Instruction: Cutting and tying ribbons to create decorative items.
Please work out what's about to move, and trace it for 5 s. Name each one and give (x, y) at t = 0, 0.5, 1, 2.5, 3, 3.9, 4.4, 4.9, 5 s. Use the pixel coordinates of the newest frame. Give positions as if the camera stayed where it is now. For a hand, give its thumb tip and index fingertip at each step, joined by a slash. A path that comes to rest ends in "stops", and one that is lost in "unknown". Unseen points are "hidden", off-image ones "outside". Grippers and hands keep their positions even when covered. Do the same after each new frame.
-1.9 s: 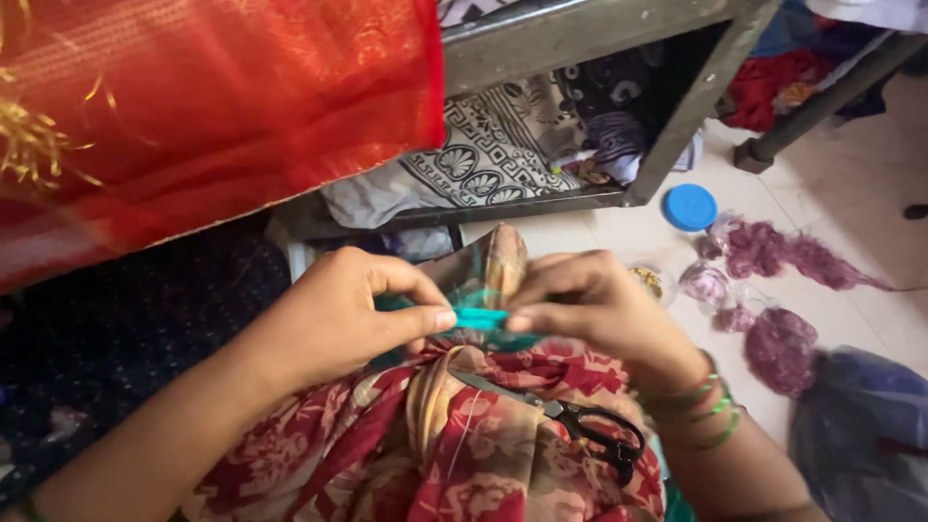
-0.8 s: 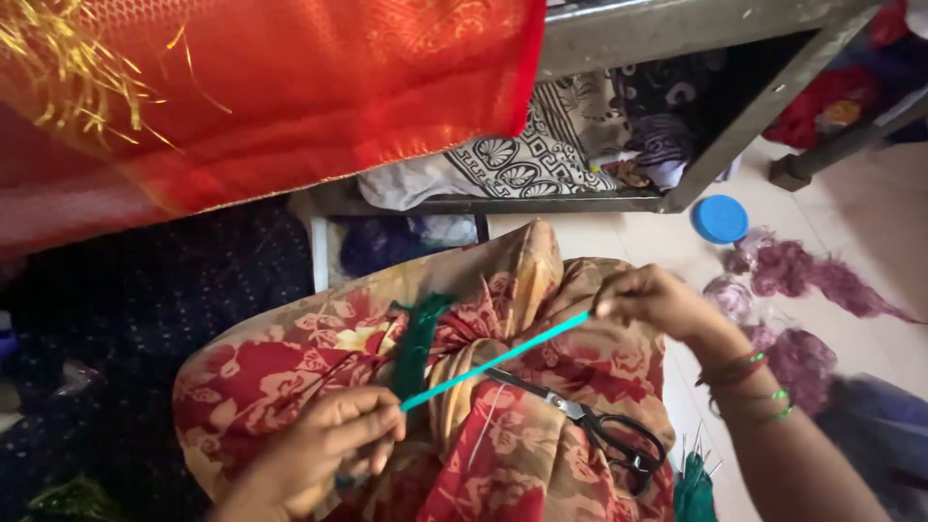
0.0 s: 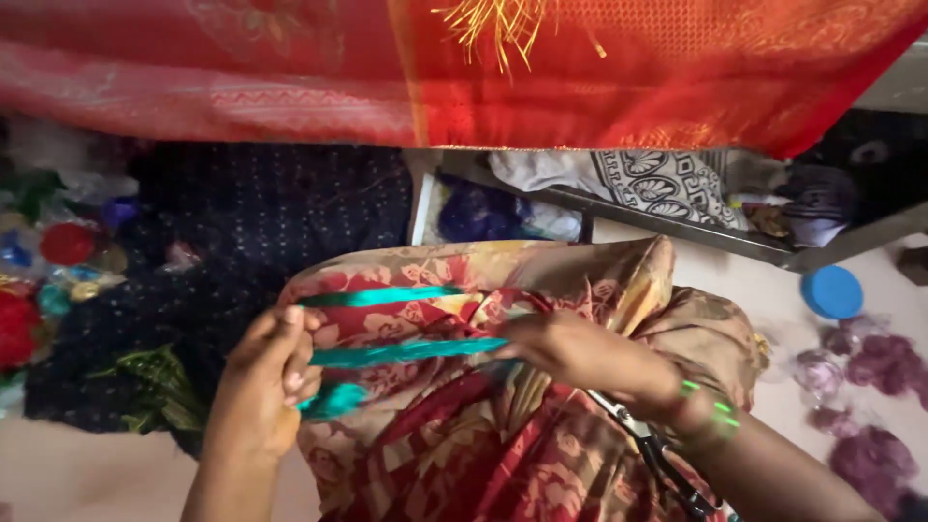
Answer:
bunch of teal silk strands: (392, 352) hidden hidden (472, 314) (537, 365) (511, 302) (544, 322) (532, 281) (565, 295)
teal silk ribbon: hidden (374, 214) (345, 326) hidden hidden (470, 412) stops
left hand: (302, 314)/(321, 329) (253, 157)/(267, 166) (340, 391)/(331, 382) (457, 303)/(447, 297) (565, 342)/(513, 345) (537, 325)/(531, 301) (538, 323)/(522, 322) (512, 285)/(502, 275) (552, 300)/(545, 285)
right hand: (516, 361)/(496, 345) outside unknown

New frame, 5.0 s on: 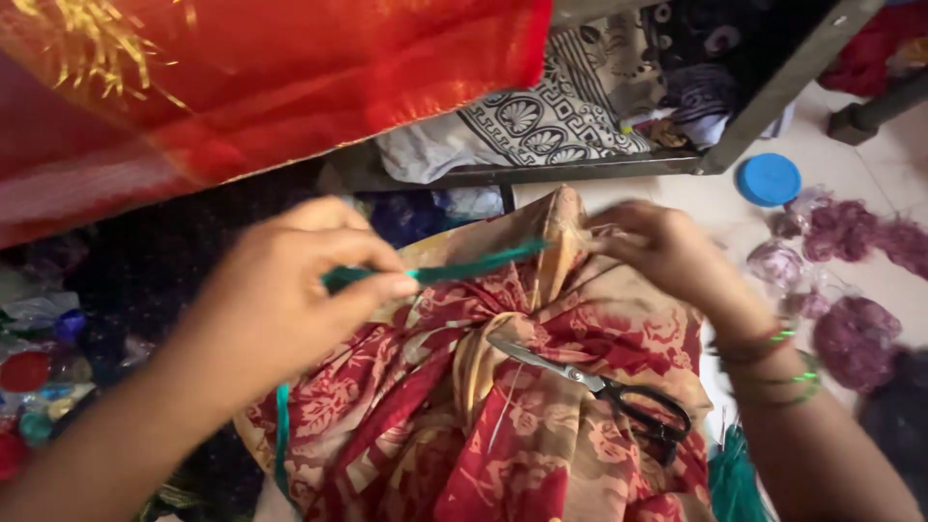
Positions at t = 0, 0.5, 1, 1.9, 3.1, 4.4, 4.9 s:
bunch of teal silk strands: (420, 274) (441, 324) (458, 314) (413, 266) (462, 294) (792, 209) (552, 193)
teal silk ribbon: hidden hidden hidden hidden hidden (320, 282) (317, 348)
left hand: (405, 284)/(401, 271) (371, 313)/(374, 329) (462, 289)/(438, 295) (411, 271)/(408, 251) (471, 188)/(479, 228) (308, 315)/(297, 320) (327, 416)/(305, 415)
right hand: (593, 251)/(584, 237) (585, 285)/(582, 295) (529, 280)/(506, 251) (472, 281)/(456, 279) (473, 264)/(486, 234) (760, 178)/(751, 203) (574, 240)/(564, 236)

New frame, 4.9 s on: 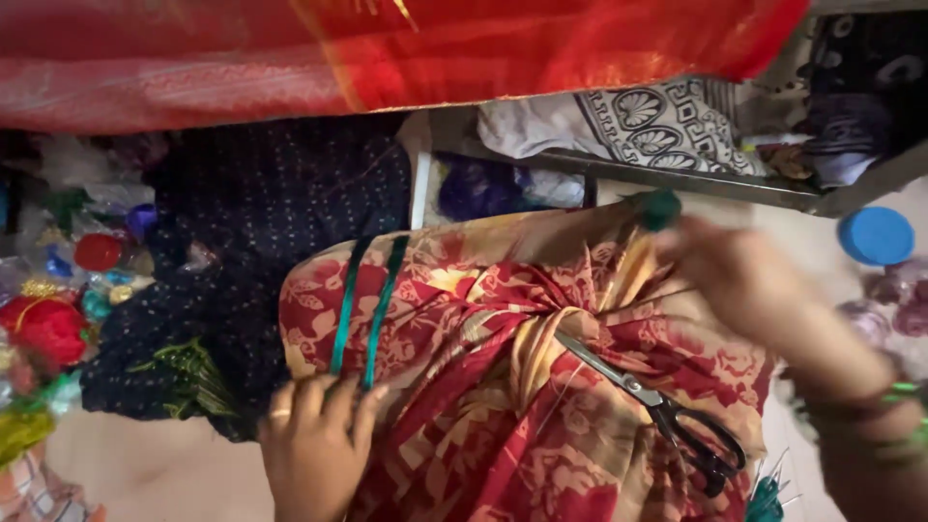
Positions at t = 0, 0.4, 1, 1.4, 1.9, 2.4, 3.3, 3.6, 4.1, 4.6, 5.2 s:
bunch of teal silk strands: (657, 212) (652, 326) (599, 339) (584, 330) (635, 372) (694, 425) outside outside outside outside outside
teal silk ribbon: (380, 319) (398, 323) (398, 323) (398, 323) (398, 323) (398, 323) (398, 323) (398, 323) (360, 337) (549, 364) (669, 322)
left hand: (379, 388)/(357, 382) (569, 387)/(574, 333) (533, 338)/(543, 361) (511, 311)/(530, 343) (521, 346)/(527, 382) (542, 399)/(538, 441) (413, 262)/(411, 259) (294, 298)/(286, 296) (374, 385)/(364, 377) (513, 376)/(517, 351) (654, 329)/(649, 325)
right hand: (672, 267)/(658, 259) (632, 381)/(616, 354) (603, 360)/(592, 349) (588, 315)/(572, 282) (577, 349)/(563, 292) (664, 422)/(592, 338) outside (870, 425)/(869, 403) (647, 294)/(638, 267) (638, 382)/(627, 370) (701, 421)/(736, 393)

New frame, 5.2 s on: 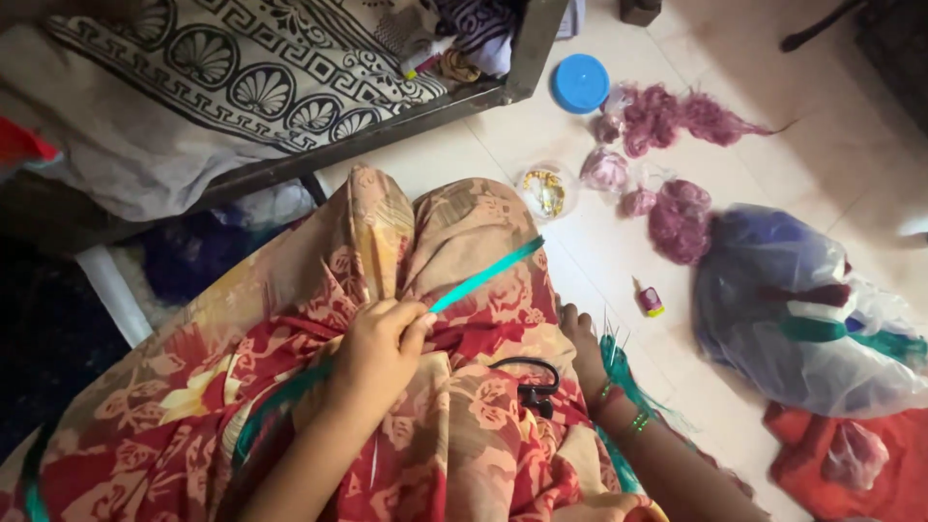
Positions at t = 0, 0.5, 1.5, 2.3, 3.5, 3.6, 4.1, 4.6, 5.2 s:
black-handled scissors: (505, 373) (505, 373) (505, 373) (505, 373) (513, 339) (488, 356) (433, 363) (451, 347) (410, 335)
teal silk ribbon: (428, 310) (410, 335) (324, 379) (237, 378) (255, 352) (255, 352) (185, 348) (199, 321) (207, 304)
left hand: (427, 318)/(423, 315) (405, 347)/(407, 336) (309, 380)/(313, 371) (357, 370)/(344, 323) (271, 302)/(285, 302) (263, 303)/(275, 304) (281, 323)/(291, 327) (287, 324)/(296, 320) (284, 332)/(297, 332)
right hand: (541, 340)/(554, 299) (561, 290)/(554, 277) (364, 363)/(358, 357) (382, 331)/(380, 321) (538, 412)/(531, 388) (507, 426)/(503, 400) (455, 440)/(452, 404) (504, 365)/(484, 351) (520, 182)/(525, 188)

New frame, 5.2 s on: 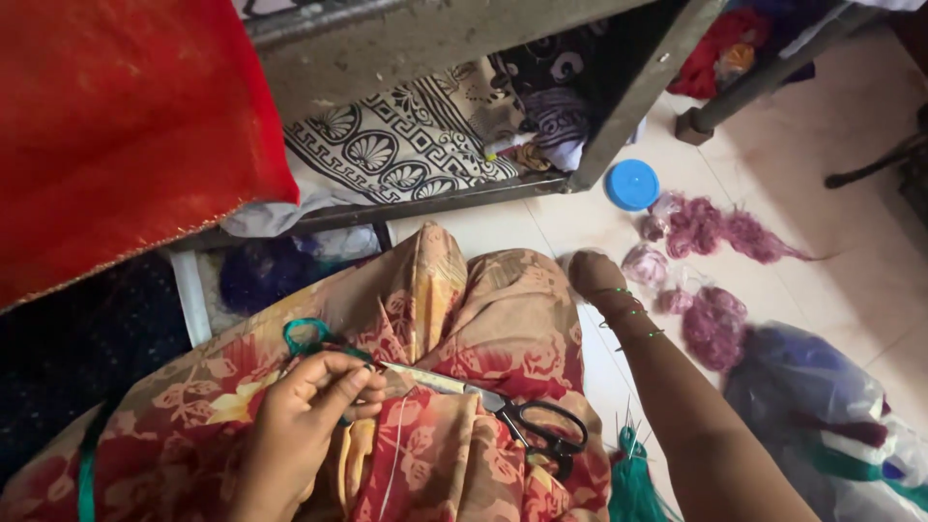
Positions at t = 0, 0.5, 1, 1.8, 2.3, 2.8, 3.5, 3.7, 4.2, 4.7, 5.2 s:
teal silk ribbon: (312, 341) (303, 343) (311, 342) (266, 381) (249, 402) (249, 410) (234, 432) (243, 427) (336, 473) (440, 378) (361, 419)
left hand: (359, 375)/(369, 376) (383, 381)/(391, 382) (378, 389)/(388, 388) (373, 415)/(379, 407) (366, 463)/(360, 456) (370, 478)/(358, 471) outside/(353, 515) (370, 506)/(369, 487) (374, 485)/(366, 465) (363, 494)/(364, 483) (353, 466)/(367, 440)
right hand: (574, 263)/(577, 269) (569, 270)/(570, 272) (593, 274)/(590, 263) (443, 409)/(431, 392) (404, 472)/(398, 460) (394, 497)/(385, 477) (379, 511)/(357, 497) (375, 487)/(359, 481) (360, 465)/(345, 439) (562, 237)/(561, 243) (415, 474)/(411, 468)

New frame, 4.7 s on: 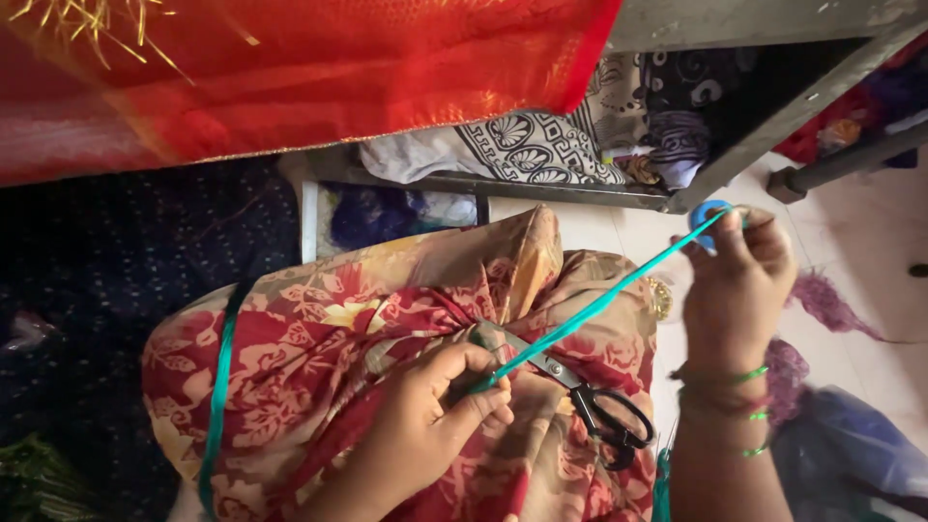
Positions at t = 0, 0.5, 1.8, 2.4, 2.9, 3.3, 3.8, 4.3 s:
teal silk ribbon: (219, 394) (219, 394) (233, 381) (371, 388) (364, 349) (360, 336) (352, 336) (345, 343)
teal silk ribbon: (587, 312) (513, 326) hidden hidden hidden hidden hidden hidden
left hand: (499, 391)/(499, 383) (501, 362)/(511, 347) (273, 405)/(232, 412) (321, 399)/(331, 419) (337, 363)/(321, 344) (520, 361)/(511, 335) (511, 372)/(514, 359) (464, 312)/(456, 309)
right hand: (734, 215)/(730, 221) (572, 377)/(577, 367) unknown

